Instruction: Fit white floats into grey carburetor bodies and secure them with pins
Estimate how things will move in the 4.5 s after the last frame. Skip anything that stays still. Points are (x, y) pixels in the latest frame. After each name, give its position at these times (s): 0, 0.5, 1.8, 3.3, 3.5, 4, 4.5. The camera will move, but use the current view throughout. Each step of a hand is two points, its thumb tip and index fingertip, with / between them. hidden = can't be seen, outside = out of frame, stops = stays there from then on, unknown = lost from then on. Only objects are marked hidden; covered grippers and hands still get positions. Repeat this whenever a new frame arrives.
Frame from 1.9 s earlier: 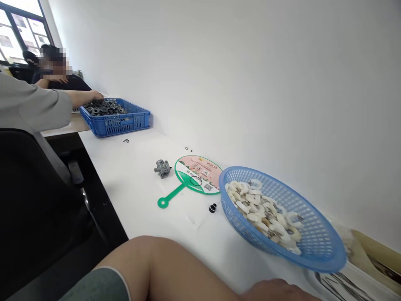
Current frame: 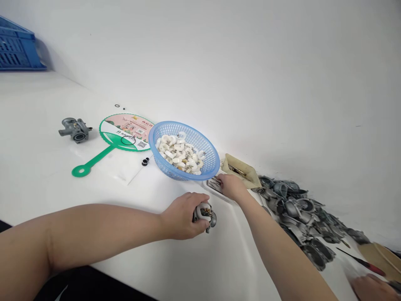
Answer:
small metal pin: hidden hidden (227, 232) (210, 221) (210, 222) (208, 221) hidden
right hand: (222, 185)/(218, 182) (222, 184)/(218, 179) (229, 234)/(231, 234) (213, 222)/(212, 225) (211, 224)/(210, 225) (212, 225)/(208, 223) (212, 220)/(214, 212)

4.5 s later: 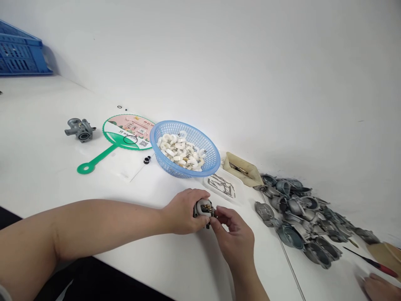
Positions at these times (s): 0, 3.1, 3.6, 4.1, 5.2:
grey carburetor body: (81, 130) (86, 134) (85, 140) (150, 188) (216, 215)
left hand: (206, 218)/(210, 196) (100, 125)/(82, 125) (101, 136)/(92, 134) (155, 198)/(162, 163) (215, 226)/(212, 196)

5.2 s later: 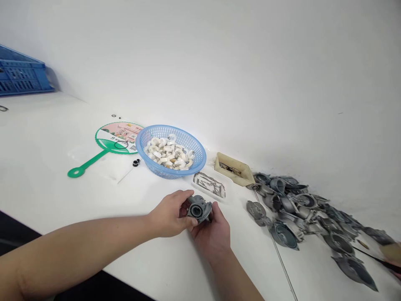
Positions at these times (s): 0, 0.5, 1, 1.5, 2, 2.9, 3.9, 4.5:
grey carburetor body: (198, 210) (198, 207) (199, 202) (190, 205) (190, 204) (190, 208) (195, 210) (192, 207)
left hand: (195, 220)/(195, 192) (193, 212)/(197, 197) (194, 210)/(191, 203) (188, 218)/(189, 205) (188, 218)/(189, 201) (165, 167)/(171, 161) (188, 203)/(196, 197) (193, 209)/(194, 186)
right hand: (211, 199)/(198, 199) (212, 202)/(199, 199) (208, 204)/(203, 204) (199, 208)/(203, 200) (187, 214)/(198, 192) stops

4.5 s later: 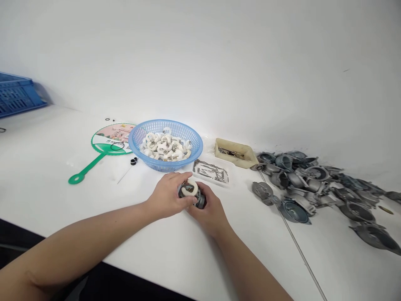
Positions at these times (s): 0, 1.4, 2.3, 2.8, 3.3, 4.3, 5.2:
grey carburetor body: (192, 196) (193, 196) (188, 204) (192, 203) (195, 203) (192, 199) (192, 197)
white plastic float: (190, 188) (189, 189) (187, 200) (190, 199) (194, 197) (190, 196) (190, 193)
left hand: (193, 197)/(192, 175) (194, 197)/(190, 189) (185, 203)/(192, 195) unknown
right hand: (187, 202)/(192, 184) (188, 202)/(193, 185) (180, 218)/(189, 191) unknown

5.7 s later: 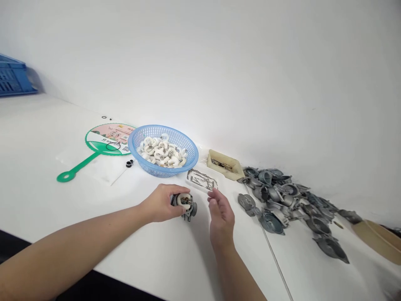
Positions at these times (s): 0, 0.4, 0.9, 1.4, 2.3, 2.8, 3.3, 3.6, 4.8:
right hand: (211, 199)/(212, 189) (211, 179)/(209, 178) (207, 179)/(205, 175) (211, 174)/(207, 169) (194, 208)/(193, 210) (194, 206)/(194, 212) (193, 206)/(193, 212) (195, 206)/(195, 214) (191, 204)/(193, 200)

